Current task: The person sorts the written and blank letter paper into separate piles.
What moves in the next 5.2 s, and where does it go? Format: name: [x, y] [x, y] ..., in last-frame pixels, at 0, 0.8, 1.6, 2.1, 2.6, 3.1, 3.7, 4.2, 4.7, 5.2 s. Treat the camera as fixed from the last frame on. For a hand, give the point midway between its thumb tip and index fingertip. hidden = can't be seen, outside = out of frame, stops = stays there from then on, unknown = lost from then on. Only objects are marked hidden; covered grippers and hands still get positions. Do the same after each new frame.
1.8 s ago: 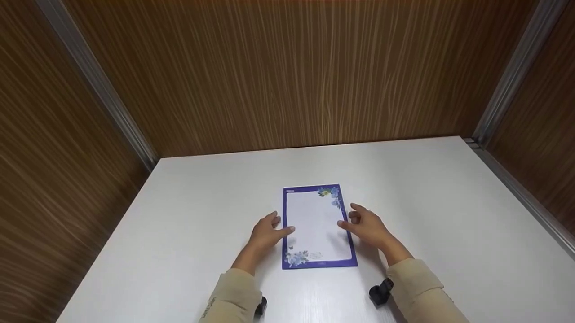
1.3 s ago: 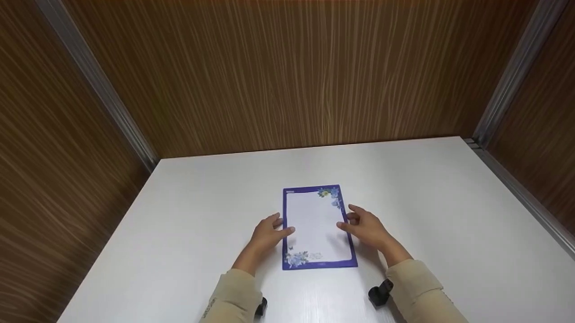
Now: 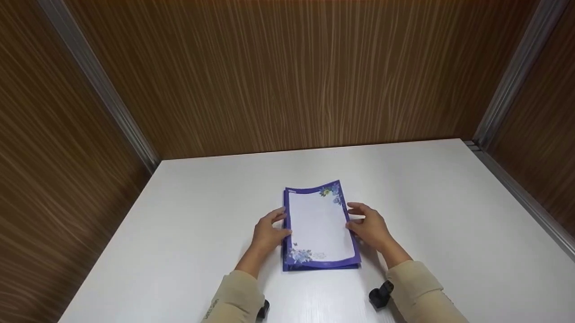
blank purple-bordered letter sheet: [319, 225] [314, 219] [290, 216] [275, 219] [258, 221] [251, 223] [248, 229] [247, 233] stops
left hand: [292, 218] [286, 218] [263, 216] [248, 218] [231, 220] [223, 223] [221, 229] [219, 232] [218, 232] [218, 223]
right hand: [353, 212] [350, 211] [327, 210] [312, 212] [296, 216] [288, 218] [285, 222] [284, 223] [285, 223] [285, 216]

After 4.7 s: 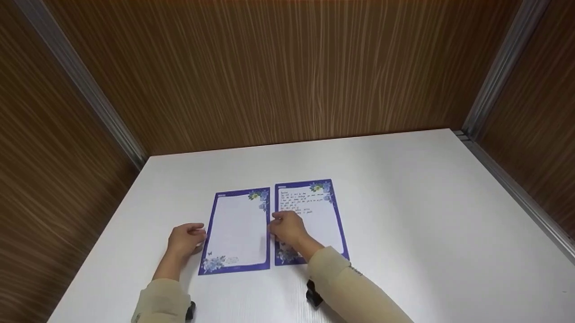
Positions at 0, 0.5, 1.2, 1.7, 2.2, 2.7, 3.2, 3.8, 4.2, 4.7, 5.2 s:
left hand: [209, 228] [209, 220] [221, 211] [239, 207] [256, 207] [268, 209] [276, 212] [281, 214] stops
right hand: [277, 218] [275, 211] [287, 198] [305, 192] [320, 189] [334, 190] [344, 195] [348, 202] stops

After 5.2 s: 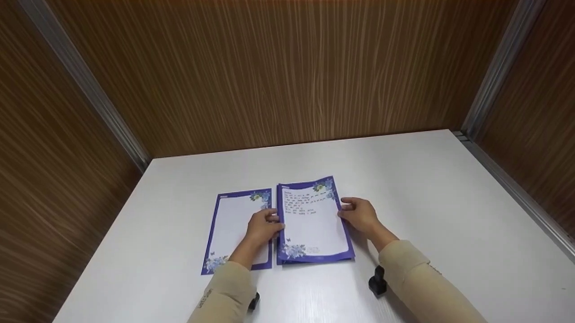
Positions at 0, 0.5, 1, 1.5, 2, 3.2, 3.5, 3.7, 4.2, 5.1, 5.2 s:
handwritten purple-bordered letter sheet: [313, 219] [316, 215] [327, 211] [345, 207] [362, 208] [380, 215] stops
left hand: [285, 216] [289, 214] [302, 210] [318, 206] [336, 206] [351, 214] [351, 214] [352, 215] [353, 212] [334, 202] [330, 202]
right hand: [346, 204] [349, 202] [361, 198] [378, 194] [396, 195] [413, 201] [414, 201] [415, 201] [421, 197] [401, 183] [398, 183]

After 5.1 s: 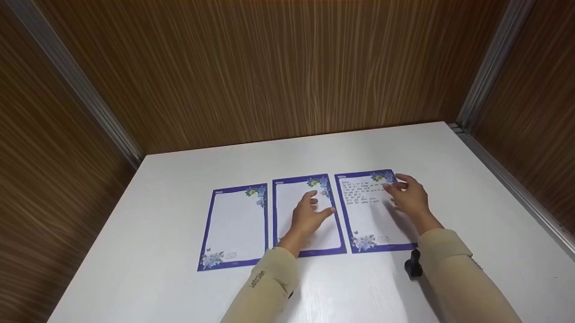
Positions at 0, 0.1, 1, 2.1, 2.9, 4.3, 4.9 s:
blank purple-bordered letter sheet: [306, 214] [306, 214] [306, 214] [306, 214] [305, 214] [274, 212] [257, 217]
left hand: [329, 197] [325, 197] [286, 198] [276, 206] [278, 204] [248, 208] [231, 214]
right hand: [395, 177] [392, 177] [356, 184] [340, 194] [339, 194] [310, 199] [294, 203]

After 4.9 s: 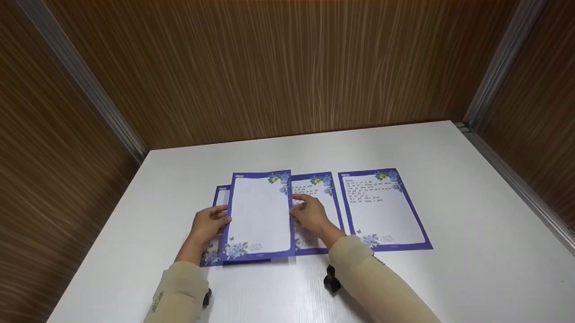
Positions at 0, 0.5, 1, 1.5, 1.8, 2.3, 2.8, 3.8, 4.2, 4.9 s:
blank purple-bordered letter sheet: [260, 214] [250, 217] [241, 216] [238, 221] stops
left hand: [234, 211] [223, 212] [216, 213] [213, 215] [212, 218] [211, 217] [221, 209] [269, 203] [279, 203] [281, 202]
right hand: [297, 201] [287, 204] [279, 204] [276, 208] [277, 210] [278, 207] [289, 200] [326, 189] [338, 188] [344, 188]

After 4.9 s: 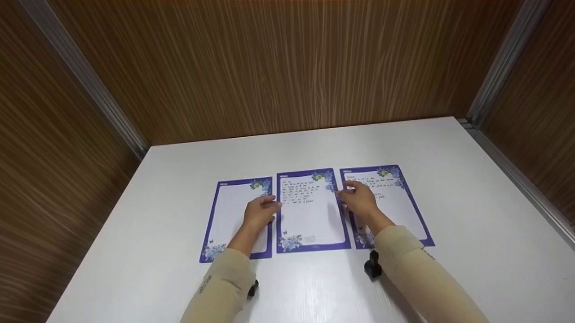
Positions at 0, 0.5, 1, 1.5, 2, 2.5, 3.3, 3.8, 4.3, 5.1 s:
handwritten purple-bordered letter sheet: [309, 209] [309, 208] [308, 208] [317, 204] [334, 200] [351, 198] [373, 199] [381, 202] stops
left hand: [283, 199] [282, 197] [282, 203] [290, 200] [306, 198] [323, 196] [345, 195] [355, 198] [353, 200] [353, 202]
right hand: [346, 185] [344, 188] [342, 192] [351, 187] [367, 185] [383, 183] [404, 182] [411, 185] [415, 186] [420, 186]

